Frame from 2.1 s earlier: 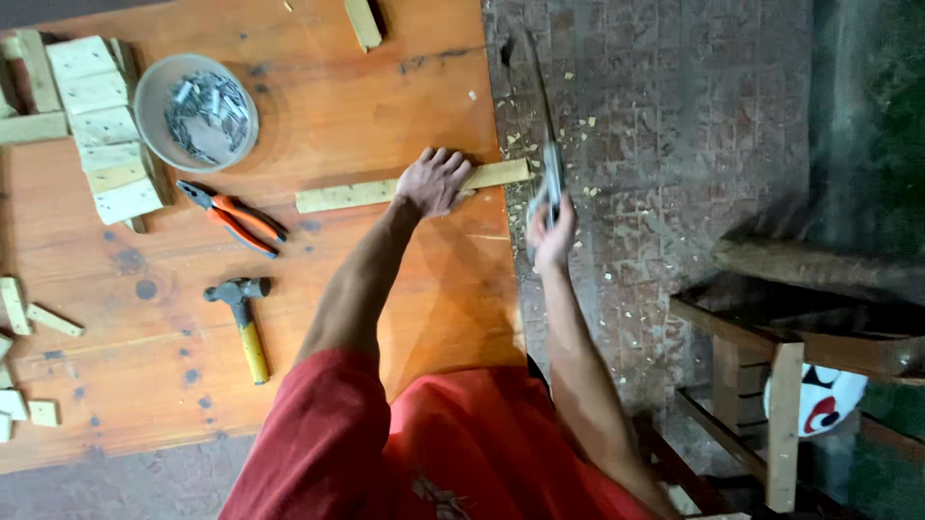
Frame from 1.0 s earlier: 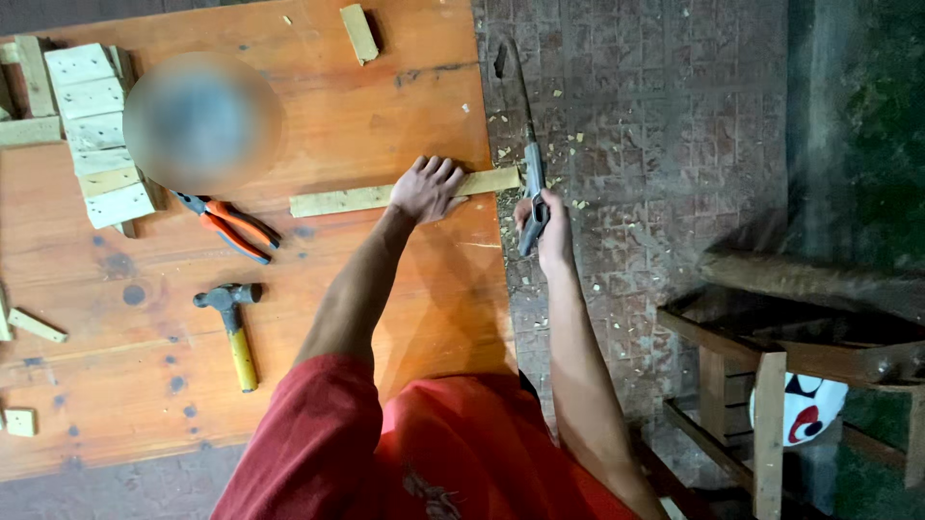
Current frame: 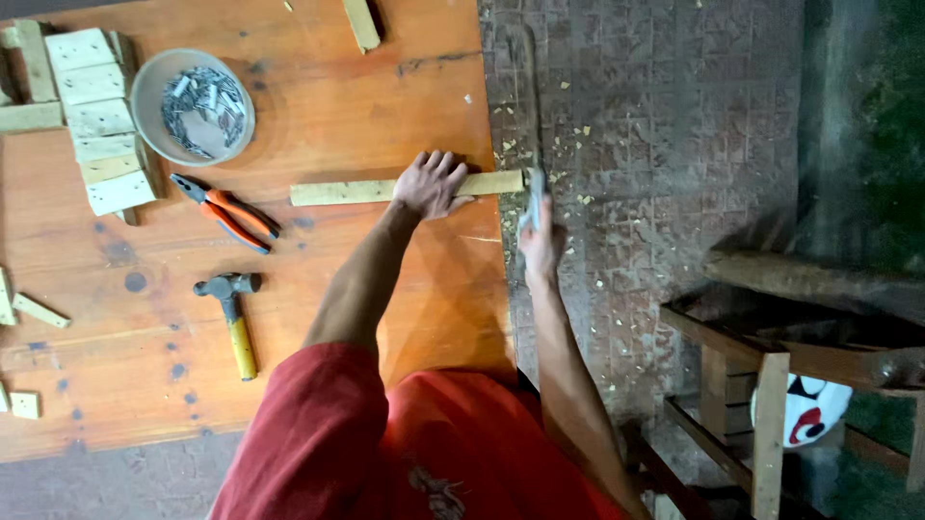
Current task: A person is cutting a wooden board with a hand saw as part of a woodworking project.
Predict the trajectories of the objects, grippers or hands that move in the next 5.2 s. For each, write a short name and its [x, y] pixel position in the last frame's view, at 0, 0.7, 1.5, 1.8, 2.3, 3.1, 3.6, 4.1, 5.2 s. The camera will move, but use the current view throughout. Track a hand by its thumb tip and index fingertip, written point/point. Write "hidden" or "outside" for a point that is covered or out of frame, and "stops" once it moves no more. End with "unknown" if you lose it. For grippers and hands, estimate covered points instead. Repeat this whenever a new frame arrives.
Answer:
hacksaw with grey handle: [536, 144] [537, 137] [546, 200] [547, 173] [551, 205] [538, 143] [548, 190] [533, 129] [530, 143]
left hand: [470, 200]/[456, 172] [473, 192]/[467, 163] [474, 185]/[466, 156] [470, 193]/[462, 168] [471, 193]/[467, 167] [473, 186]/[462, 160] [472, 191]/[466, 166] [472, 189]/[465, 164] [477, 186]/[471, 174]
right hand: [525, 211]/[535, 200] [514, 220]/[531, 191] [561, 260]/[548, 296] [568, 218]/[543, 256] [571, 262]/[550, 305] [552, 181]/[531, 219] [566, 220]/[549, 271] [536, 124]/[528, 159] [516, 144]/[525, 160]

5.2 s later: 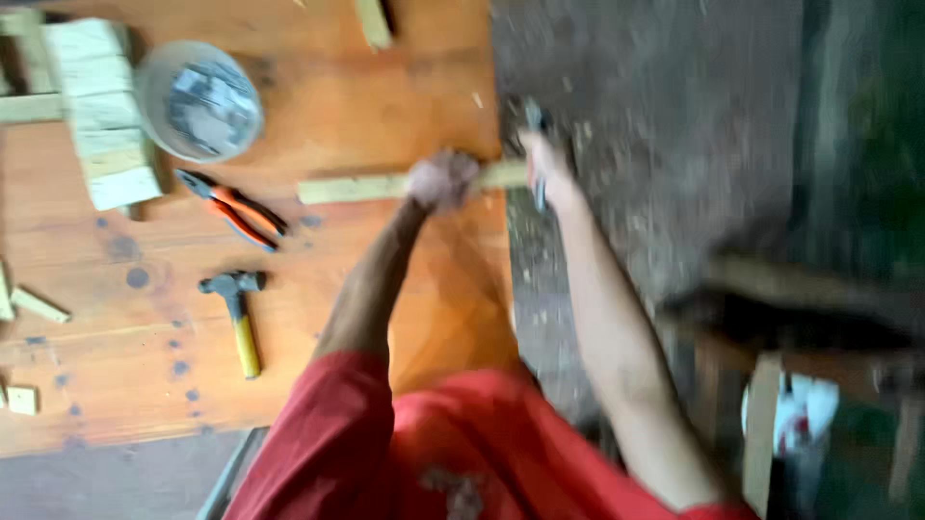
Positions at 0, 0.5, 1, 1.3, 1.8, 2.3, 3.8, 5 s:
hacksaw with grey handle: [536, 137] [553, 152] [552, 127] [556, 181] [551, 138] [553, 131] [561, 189] [566, 206]
left hand: [481, 180]/[474, 167] [479, 186]/[472, 157] [477, 188]/[473, 163] [478, 185]/[473, 160] [480, 188]/[471, 163] [481, 186]/[471, 163] [481, 187]/[472, 159] [471, 185]/[451, 176]
right hand: [522, 138]/[532, 154] [544, 196]/[545, 225] [573, 158]/[546, 197] [578, 253]/[553, 290] [569, 184]/[541, 224] [569, 174]/[541, 211] [582, 266]/[557, 299] [557, 236]/[558, 249]

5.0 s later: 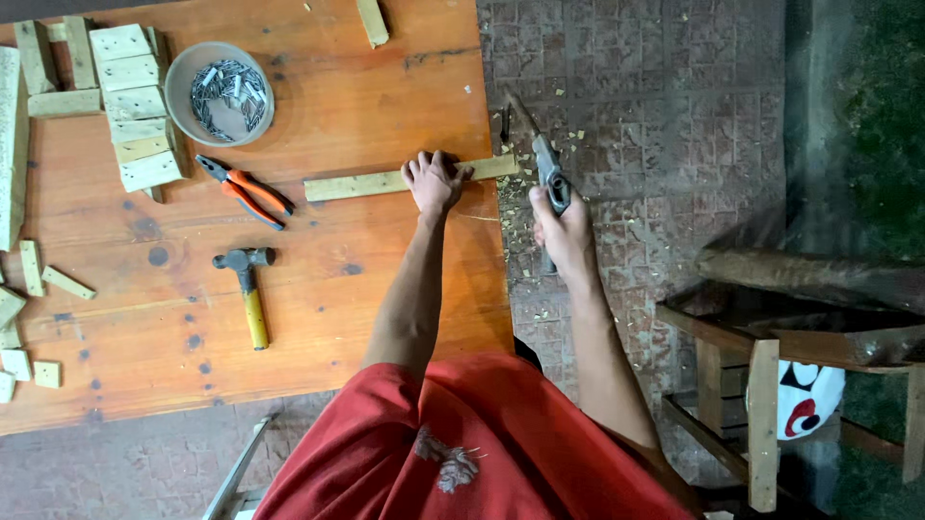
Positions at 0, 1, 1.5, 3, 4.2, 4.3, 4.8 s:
hacksaw with grey handle: [543, 162] [519, 137] [521, 145] [518, 152] [521, 153] [518, 149] [532, 168]
long narrow wooden board: [410, 179] [411, 183] [414, 202] [409, 203] [407, 201] [406, 198] [406, 192]
left hand: [468, 171]/[450, 164] [465, 179]/[443, 169] [463, 180]/[441, 184] [483, 191]/[469, 173] [473, 186]/[473, 168] [482, 189]/[470, 168] [486, 179]/[468, 165]
right hand: [536, 188]/[539, 203] [512, 144]/[516, 163] [513, 160]/[516, 174] [505, 160]/[517, 172] [508, 166]/[514, 190] [506, 164]/[511, 189] [520, 201]/[529, 236]

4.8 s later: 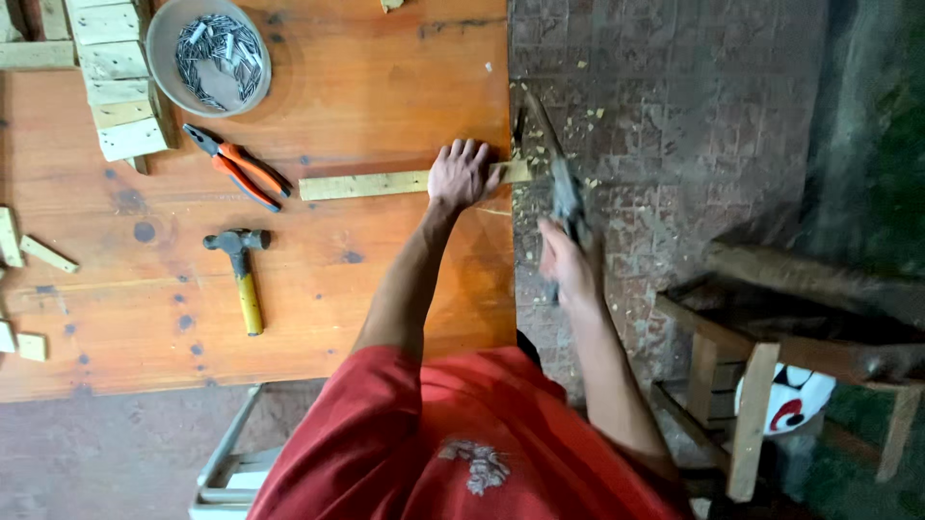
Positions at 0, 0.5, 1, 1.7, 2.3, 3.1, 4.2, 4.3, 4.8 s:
hacksaw with grey handle: [561, 181] [552, 158] [550, 133] [556, 173] [547, 153] [547, 178] [579, 158] [572, 163] [560, 141]
left hand: [502, 173]/[483, 155] [500, 162]/[482, 141] [499, 166]/[485, 152] [500, 163]/[485, 152] [504, 176]/[490, 153] [500, 169]/[490, 154] [502, 153]/[480, 139] stops
right hand: [543, 215]/[551, 257] [537, 191]/[536, 233] [534, 160]/[536, 178] [535, 220]/[534, 249] [556, 181]/[537, 220] [562, 207]/[536, 247] [611, 199]/[576, 239] [599, 205]/[565, 248] [583, 180]/[551, 221]

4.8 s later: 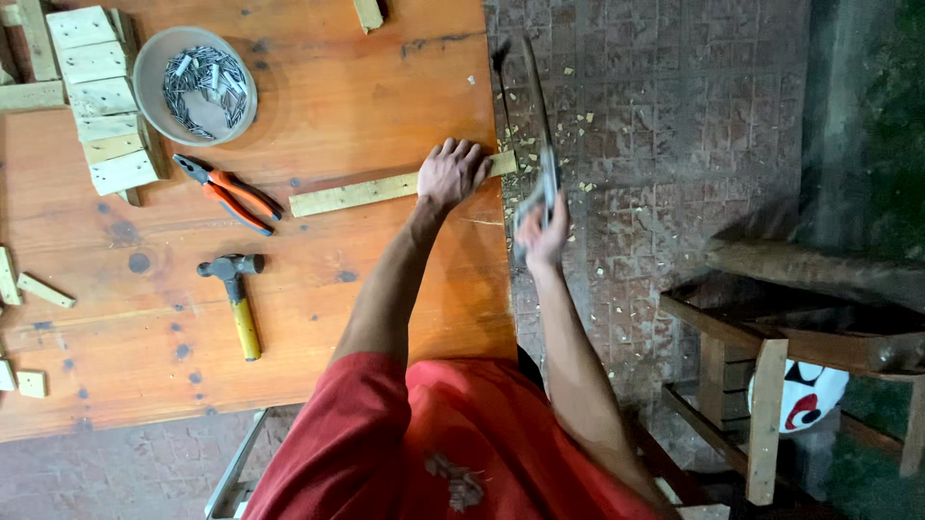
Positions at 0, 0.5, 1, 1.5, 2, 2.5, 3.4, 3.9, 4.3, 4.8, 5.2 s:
hacksaw with grey handle: [545, 147] [537, 198] [535, 145] [538, 188] [529, 131] [547, 191] [535, 128] [540, 126] [544, 186] stops
left hand: [489, 163]/[474, 158] [489, 163]/[471, 148] [489, 161]/[473, 149] [493, 183]/[480, 158] [490, 167]/[479, 152] [492, 170]/[481, 152] [494, 167]/[487, 150] [498, 181]/[485, 161] [500, 176]/[486, 155] [459, 190]/[443, 162] [463, 182]/[447, 158]
right hand: [570, 185]/[542, 228] [555, 268]/[531, 307] [549, 210]/[530, 250] [544, 244]/[526, 288] [535, 183]/[514, 225] [563, 254]/[538, 295] [541, 177]/[523, 213] [548, 168]/[525, 206] [557, 245]/[534, 288] [558, 247]/[540, 287] [565, 243]/[542, 284]

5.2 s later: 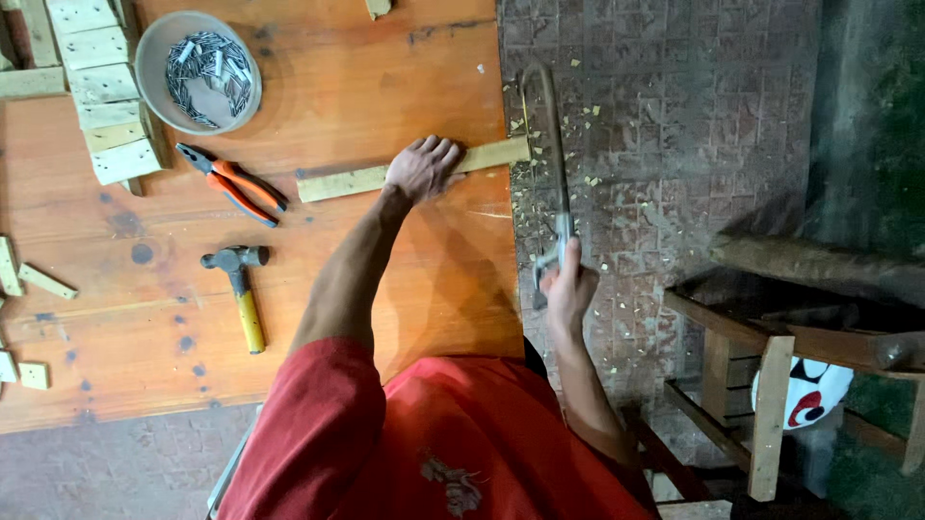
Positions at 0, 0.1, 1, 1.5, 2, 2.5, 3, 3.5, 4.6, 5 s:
hacksaw with grey handle: [558, 185] [559, 172] [544, 119] [572, 173] [534, 119] [581, 156] [550, 139] [559, 162] [542, 127] [540, 130]
left hand: [470, 178]/[454, 154] [468, 172]/[454, 151] [463, 183]/[457, 158] [466, 182]/[457, 160] [464, 185]/[454, 161] [462, 188]/[456, 161] [464, 190]/[456, 165] [460, 189]/[458, 163] [465, 194]/[451, 157] [484, 163]/[462, 155]
right hand: [575, 240]/[551, 282] [577, 225]/[553, 273] [553, 118]/[538, 160] [590, 175]/[578, 222] [533, 109]/[529, 148] [577, 162]/[575, 208] [531, 162]/[530, 195] [539, 199]/[542, 231] [551, 150]/[534, 192] [558, 155]/[533, 196]

